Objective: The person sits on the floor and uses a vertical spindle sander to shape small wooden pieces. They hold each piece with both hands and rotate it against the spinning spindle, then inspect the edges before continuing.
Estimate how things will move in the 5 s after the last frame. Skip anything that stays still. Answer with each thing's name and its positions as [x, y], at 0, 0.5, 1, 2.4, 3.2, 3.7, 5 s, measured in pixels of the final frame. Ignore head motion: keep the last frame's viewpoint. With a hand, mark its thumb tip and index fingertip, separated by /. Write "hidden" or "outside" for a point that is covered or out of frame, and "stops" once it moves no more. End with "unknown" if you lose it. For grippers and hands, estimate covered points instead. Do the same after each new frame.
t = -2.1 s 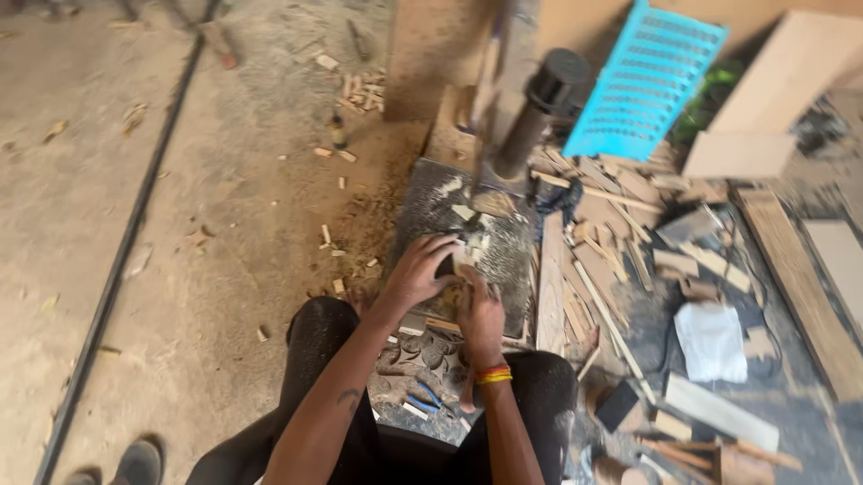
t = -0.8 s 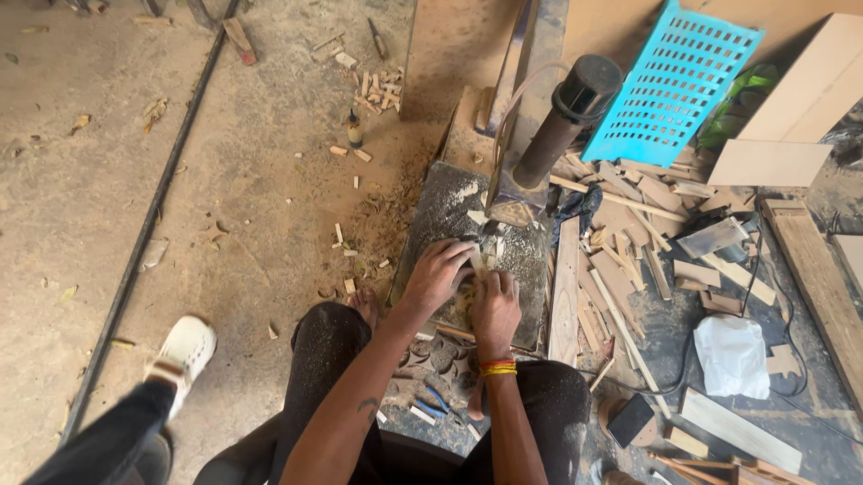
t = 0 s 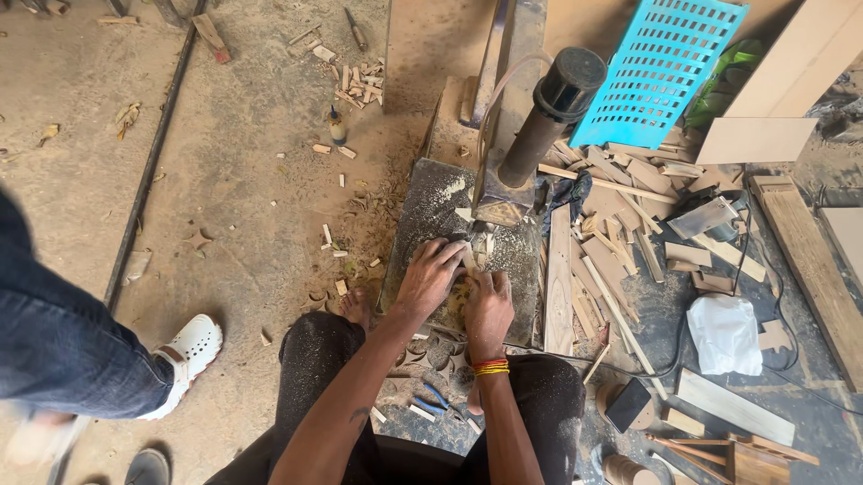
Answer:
right hand: [477, 280]/[477, 273] [474, 279]/[475, 273] [480, 285]/[477, 271] [477, 279]/[474, 268] [473, 301]/[474, 268] [465, 296]/[471, 271] [462, 297]/[469, 273]

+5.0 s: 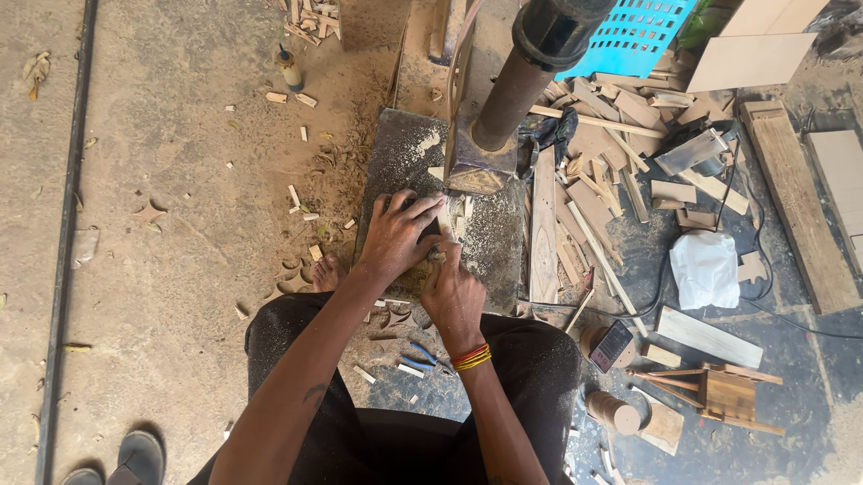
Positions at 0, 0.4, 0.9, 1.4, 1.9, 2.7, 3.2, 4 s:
right hand: [441, 262]/[448, 237] [442, 262]/[449, 233] [441, 263]/[446, 238] [438, 262]/[446, 232] [433, 258]/[443, 233] [433, 260]/[450, 218] [433, 259]/[445, 227] [427, 253]/[437, 232]

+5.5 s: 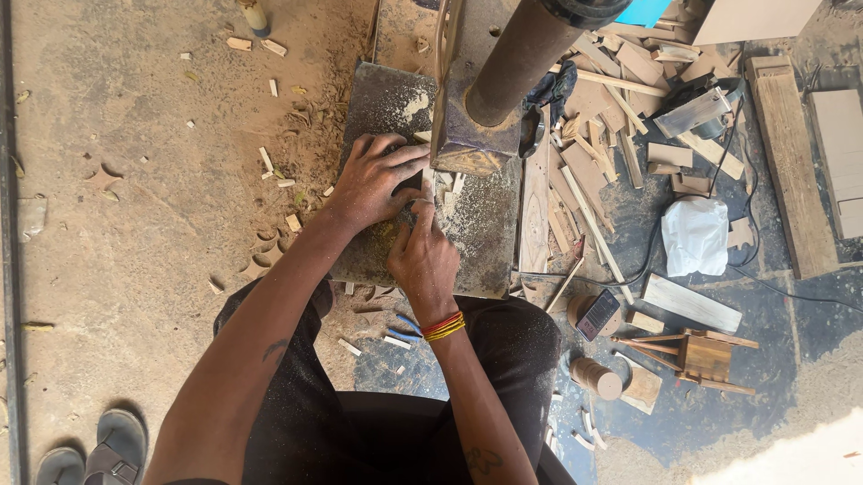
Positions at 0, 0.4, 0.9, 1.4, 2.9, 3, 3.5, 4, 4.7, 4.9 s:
small curved pale wooden piece: [429, 182] [428, 183] [429, 181] [431, 176] [431, 171] [431, 168] [431, 165] [431, 164] stops
right hand: [407, 223]/[421, 198] [407, 224]/[427, 188] [412, 224]/[419, 203] [419, 262]/[423, 251] [414, 204]/[430, 182] [414, 203]/[430, 181] [414, 203]/[431, 178] stops

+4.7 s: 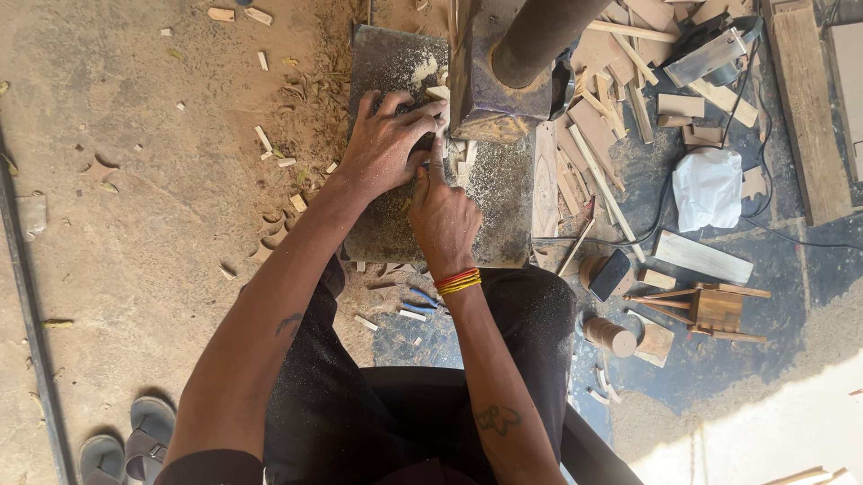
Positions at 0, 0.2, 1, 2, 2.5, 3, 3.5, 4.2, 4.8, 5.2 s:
small curved pale wooden piece: [441, 127] [442, 124] [441, 119] [443, 119] [413, 123] stops
left hand: [426, 163]/[437, 128] [426, 161]/[435, 129] [426, 159]/[434, 125] [427, 156]/[433, 123] [401, 158]/[401, 143] [391, 152]/[411, 128] [427, 156]/[410, 130] [378, 117]/[363, 112] [376, 106]/[370, 111] [422, 217]/[414, 187]
right hand: [422, 171]/[442, 141] [421, 172]/[441, 140] [421, 170]/[442, 136] [423, 167]/[443, 133] [469, 193]/[465, 181] [437, 174]/[464, 161] [502, 161]/[506, 158] [525, 146]/[533, 141] [548, 145]/[542, 131] [463, 225]/[457, 209]

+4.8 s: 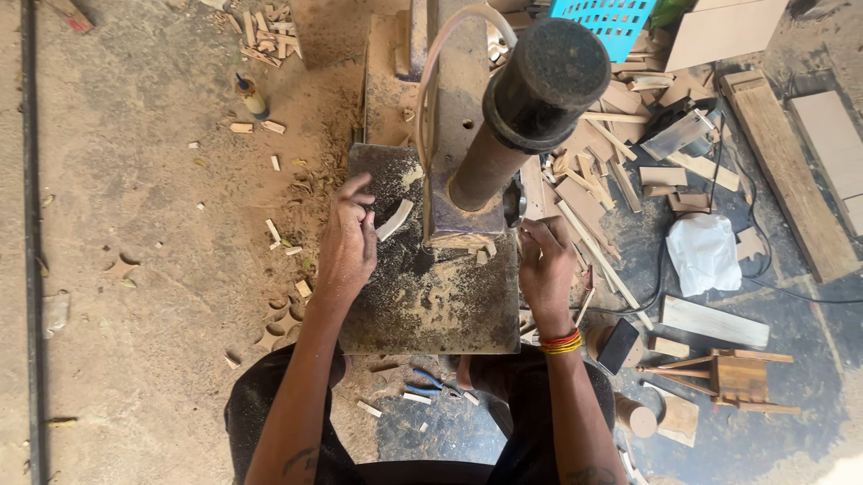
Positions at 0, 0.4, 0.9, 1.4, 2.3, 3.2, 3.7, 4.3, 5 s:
small curved pale wooden piece: [395, 221] [395, 221] [395, 221] [395, 221] [395, 221] [395, 221] [394, 231] [508, 311] hidden
left hand: [371, 211]/[365, 216] [408, 321]/[400, 292] [417, 350]/[412, 379] [430, 359]/[425, 360] [416, 358]/[423, 360] [448, 386]/[440, 404] [384, 239]/[372, 229] [398, 356]/[402, 341] [411, 374]/[427, 370]
right hand: [531, 235]/[523, 223] [453, 319]/[445, 306] [399, 435]/[402, 426] [396, 439]/[389, 415] [423, 347]/[411, 340] [426, 366]/[427, 376] [360, 427]/[373, 404] [481, 307]/[497, 296] outside

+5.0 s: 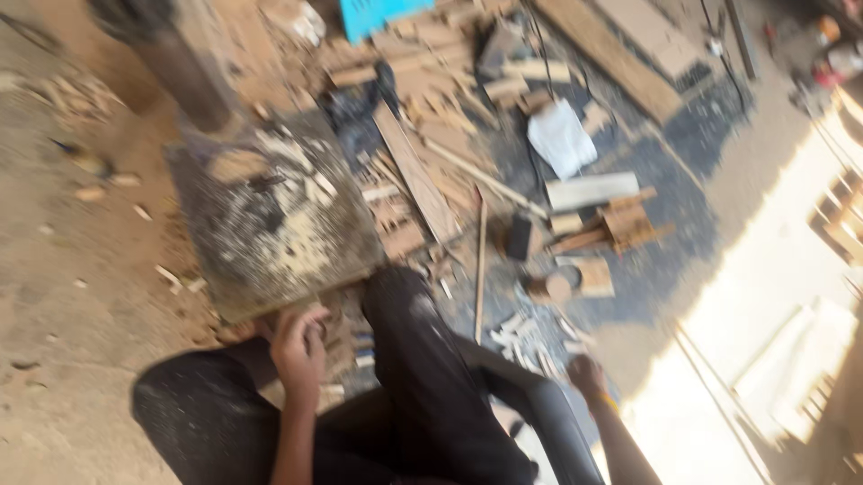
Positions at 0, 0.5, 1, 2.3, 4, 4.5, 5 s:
left hand: [313, 322]/[323, 311] [324, 317]/[327, 309] [345, 316]/[342, 313] [350, 314]/[340, 312] [241, 308]/[229, 304] [266, 286]/[257, 283] [337, 308]/[330, 302]
right hand: [557, 357]/[563, 354] [586, 352]/[587, 351] [543, 284]/[540, 270] [370, 303]/[372, 305] unknown

